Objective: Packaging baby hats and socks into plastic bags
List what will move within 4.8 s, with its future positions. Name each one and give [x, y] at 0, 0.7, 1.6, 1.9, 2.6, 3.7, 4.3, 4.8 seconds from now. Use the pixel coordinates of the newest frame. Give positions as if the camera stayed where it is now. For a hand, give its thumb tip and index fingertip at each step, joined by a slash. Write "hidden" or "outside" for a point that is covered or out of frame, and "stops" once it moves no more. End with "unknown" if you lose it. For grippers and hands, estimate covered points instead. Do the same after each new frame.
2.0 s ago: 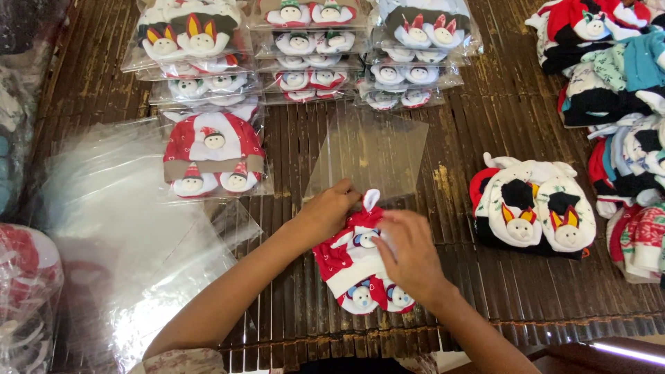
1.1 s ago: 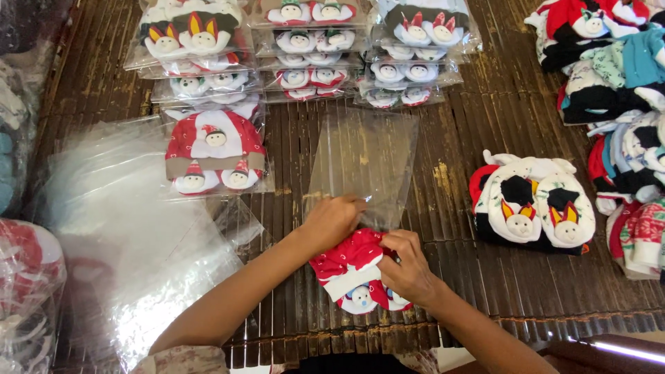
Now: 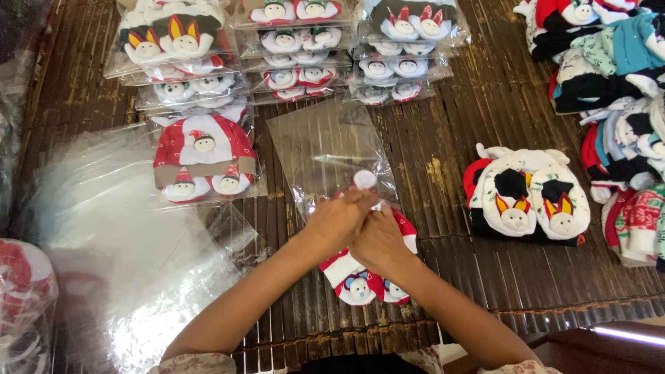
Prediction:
red and white baby hat with ears: [366, 234] [364, 229] [366, 227] [361, 222] [357, 191] [354, 182] stops
red and white baby sock: [356, 288] [356, 288] [354, 286] [361, 282] [351, 264] [360, 246] stops
red and white baby sock: [395, 290] [395, 290] [395, 285] [397, 276] [387, 255] [384, 232] [385, 215] [392, 216]
left hand: [365, 210]/[375, 198] [361, 212]/[371, 189] [353, 225]/[367, 201] [349, 224]/[362, 199] [366, 223]/[376, 196] [355, 206]/[358, 200] [362, 202]/[363, 200] [368, 207]/[369, 205]
right hand: [349, 232]/[349, 213] [356, 257]/[352, 240] [386, 241]/[384, 231] [376, 231]/[376, 218] [398, 228]/[392, 203] [396, 254]/[381, 233] [383, 225]/[373, 211] [362, 243]/[367, 217]

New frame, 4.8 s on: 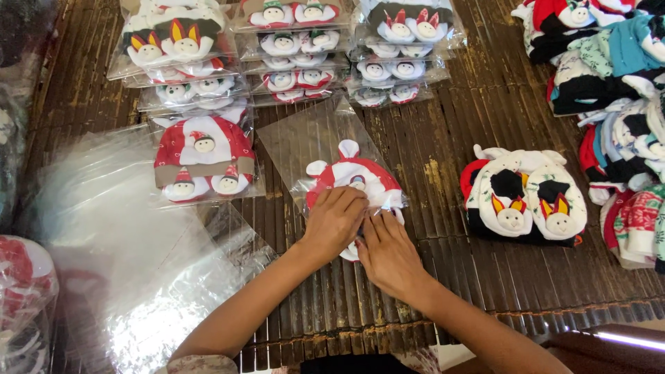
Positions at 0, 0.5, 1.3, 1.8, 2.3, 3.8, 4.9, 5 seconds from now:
red and white baby hat with ears: [354, 183] [355, 183] [352, 183] [351, 182] [348, 177] [327, 167] [320, 152] [322, 153]
red and white baby sock: [350, 252] [350, 252] [350, 252] [352, 239] [346, 225] hidden [323, 195] [326, 196]
red and white baby sock: [389, 216] [389, 218] [389, 214] [389, 212] [387, 206] hidden [352, 180] [355, 181]
clear plastic bag: [328, 159] [330, 160] [327, 157] [328, 158] [325, 159] [321, 171] [329, 176] [331, 177]
left hand: [364, 207]/[366, 205] [363, 216]/[364, 204] [354, 215]/[357, 212] [343, 218]/[350, 207] [341, 212]/[351, 202] [355, 228]/[371, 212] [323, 178]/[328, 151] [326, 182]/[333, 156]
right hand: [359, 243]/[364, 218] [372, 260]/[375, 227] [379, 226]/[372, 217] [361, 245]/[352, 227] [351, 226]/[347, 217] [335, 213]/[334, 191] [356, 236]/[361, 194] [361, 239]/[365, 199]

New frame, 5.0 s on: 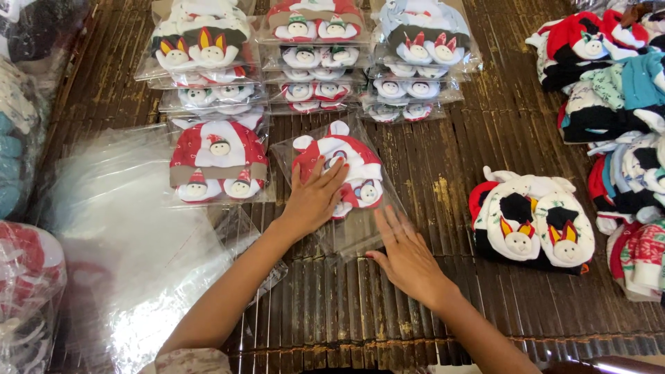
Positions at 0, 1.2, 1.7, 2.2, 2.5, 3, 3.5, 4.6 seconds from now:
red and white baby hat with ears: [337, 163] [341, 167] [345, 176] [350, 165] [354, 175] [351, 171] [312, 148] [219, 136]
red and white baby sock: [342, 206] [334, 205] [328, 216] [329, 187] [334, 208] [332, 204] [286, 194] hidden
red and white baby sock: [368, 192] [370, 198] [368, 215] [374, 188] [374, 210] [371, 207] [330, 197] [228, 183]
clear plastic bag: [344, 187] [344, 188] [348, 199] [351, 177] [355, 184] [353, 180] [313, 161] [217, 149]
left hand: [339, 191]/[347, 166] [314, 220]/[310, 220] [300, 225]/[301, 225] [295, 200]/[299, 202] [301, 218]/[305, 219] [311, 194]/[299, 177] [268, 186]/[261, 157] [223, 138]/[207, 112]
right hand: [371, 251]/[377, 211] [400, 194]/[397, 196] [404, 215]/[400, 220] [411, 193]/[405, 195] [405, 223]/[401, 223] [404, 205]/[411, 192] [362, 203]/[359, 179] [258, 195]/[256, 170]

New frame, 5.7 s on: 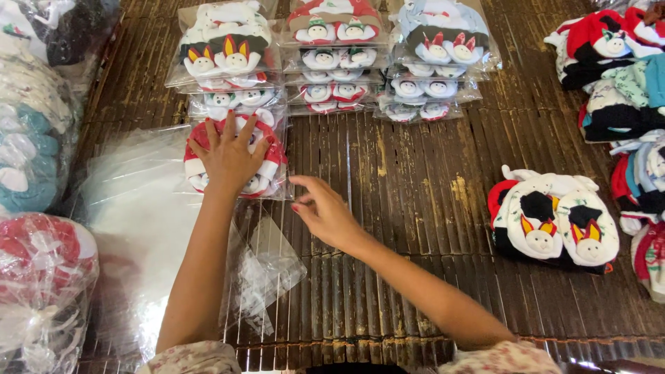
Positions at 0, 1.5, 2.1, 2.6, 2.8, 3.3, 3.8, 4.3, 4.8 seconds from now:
red and white baby sock: [256, 182] [244, 189] stops
white baby hat with black brim: [553, 214] [397, 199] [377, 213] [387, 220] [382, 220] stops
white baby sock with bunny face: [535, 222] hidden [354, 237] stops
white baby sock with bunny face: [587, 229] hidden [399, 230] [431, 212] [433, 212] [441, 204] stops
left hand: [263, 142]/[253, 120] [348, 192]/[366, 201] [359, 214]/[357, 194] [358, 215]/[351, 191] [354, 222]/[341, 185] [292, 288]/[292, 249] [240, 310]/[234, 283] [238, 304]/[228, 265] [208, 307]/[214, 273]
right hand: [299, 204]/[290, 177] [405, 227]/[406, 200] [400, 217]/[408, 211] [440, 196]/[441, 192] [446, 200]/[441, 194] [391, 223]/[392, 212] [385, 238]/[381, 224] [390, 241]/[381, 229] [390, 257]/[396, 226]

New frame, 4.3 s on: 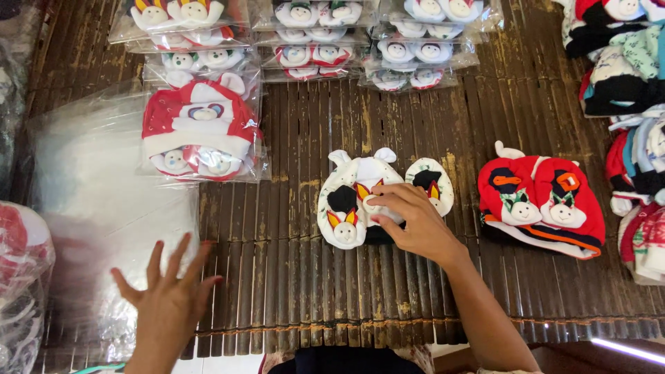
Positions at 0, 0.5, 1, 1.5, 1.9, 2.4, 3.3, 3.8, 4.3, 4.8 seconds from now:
white baby hat with black brim: [369, 197] [369, 197] [367, 195] [374, 192] [374, 191] [375, 192] [382, 184] [375, 182] [384, 177] [386, 176]
white baby sock with bunny face: [342, 214] [342, 214] [344, 215] [356, 189] [366, 183] [374, 186] [427, 180] [395, 199] [360, 219] [362, 217]
left hand: [220, 283]/[207, 243] [187, 286]/[193, 252] [337, 209]/[341, 176] [357, 185]/[360, 170] [365, 174]/[374, 150] [361, 165]/[363, 152] [357, 233]/[364, 196] [366, 191]/[368, 185] [376, 199]/[379, 196] [380, 209]/[382, 206]
right hand: [379, 219]/[370, 206] [379, 236]/[386, 204] [376, 206]/[383, 177] [403, 189]/[384, 180] [354, 224]/[358, 193] [378, 208]/[372, 193] [424, 175]/[416, 175] [392, 208]/[393, 201] [364, 221]/[361, 204] [357, 219]/[376, 224]

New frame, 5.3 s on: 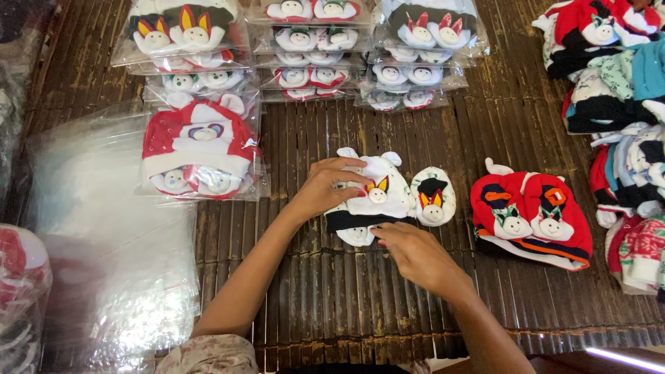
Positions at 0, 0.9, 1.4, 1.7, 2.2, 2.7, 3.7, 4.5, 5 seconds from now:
white baby sock with bunny face: [432, 196] [432, 196] [432, 196] [432, 196] [432, 196] [429, 186] [389, 223] [392, 226] [386, 228]
left hand: [363, 192]/[368, 184] [341, 173]/[349, 145] [340, 172]/[357, 159] [340, 172]/[355, 162] [375, 197]/[376, 193] [375, 208]/[372, 205] [383, 202]/[386, 202] [356, 222]/[377, 196] [349, 223]/[370, 196]
right hand: [389, 245]/[374, 231] [376, 236]/[369, 233] [367, 243]/[366, 235] [384, 221]/[380, 216] [412, 214]/[403, 208] [429, 202]/[424, 187] [387, 224]/[379, 217] [402, 228]/[391, 213] [394, 234]/[392, 222]

